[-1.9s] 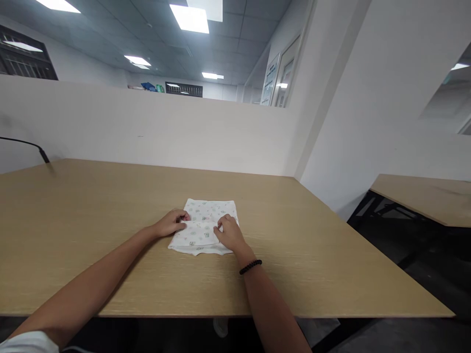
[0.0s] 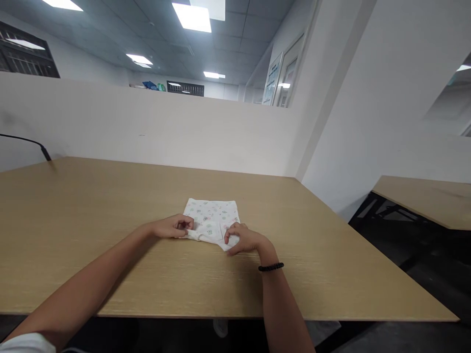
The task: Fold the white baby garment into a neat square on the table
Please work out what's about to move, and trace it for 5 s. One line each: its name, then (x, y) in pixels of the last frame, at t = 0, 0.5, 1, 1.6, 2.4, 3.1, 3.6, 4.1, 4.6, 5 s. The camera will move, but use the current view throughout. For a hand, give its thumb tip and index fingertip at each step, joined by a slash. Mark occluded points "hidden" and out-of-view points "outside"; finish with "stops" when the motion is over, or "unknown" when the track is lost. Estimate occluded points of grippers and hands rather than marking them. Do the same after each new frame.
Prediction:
left hand: (189, 237)/(187, 234) (190, 239)/(192, 232) (189, 223)/(191, 222) (190, 211)/(194, 212) (197, 218)/(199, 217) (192, 216)/(188, 211) (189, 217)/(193, 210) (190, 217)/(194, 209) (189, 216)/(194, 210) (194, 215)/(194, 206)
right hand: (229, 257)/(226, 245) (227, 236)/(225, 232) (231, 232)/(230, 231) (237, 217)/(230, 216) (235, 215)/(234, 213) (237, 222)/(237, 213) (236, 224)/(235, 216) (239, 223)/(235, 216) (240, 223)/(237, 213) (232, 222)/(237, 213)

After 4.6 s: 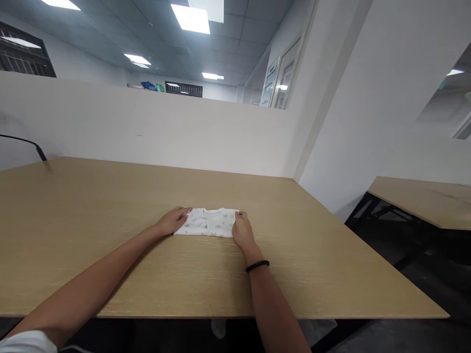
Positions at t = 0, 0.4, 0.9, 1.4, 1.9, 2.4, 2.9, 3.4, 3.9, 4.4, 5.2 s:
left hand: (188, 216)/(192, 210) (192, 216)/(193, 207) (193, 223)/(198, 217) (184, 217)/(184, 213) (193, 213)/(195, 207) (207, 236)/(209, 220) (202, 230)/(193, 213) (187, 219)/(182, 208) (207, 241)/(211, 223) (189, 219)/(181, 212) (181, 225)/(176, 228)
right hand: (238, 223)/(235, 213) (230, 223)/(235, 214) (221, 224)/(228, 216) (237, 222)/(235, 220) (230, 216)/(233, 207) (207, 233)/(210, 219) (216, 227)/(226, 215) (234, 223)/(244, 216) (210, 229)/(210, 218) (236, 220)/(245, 217) (236, 223)/(240, 224)

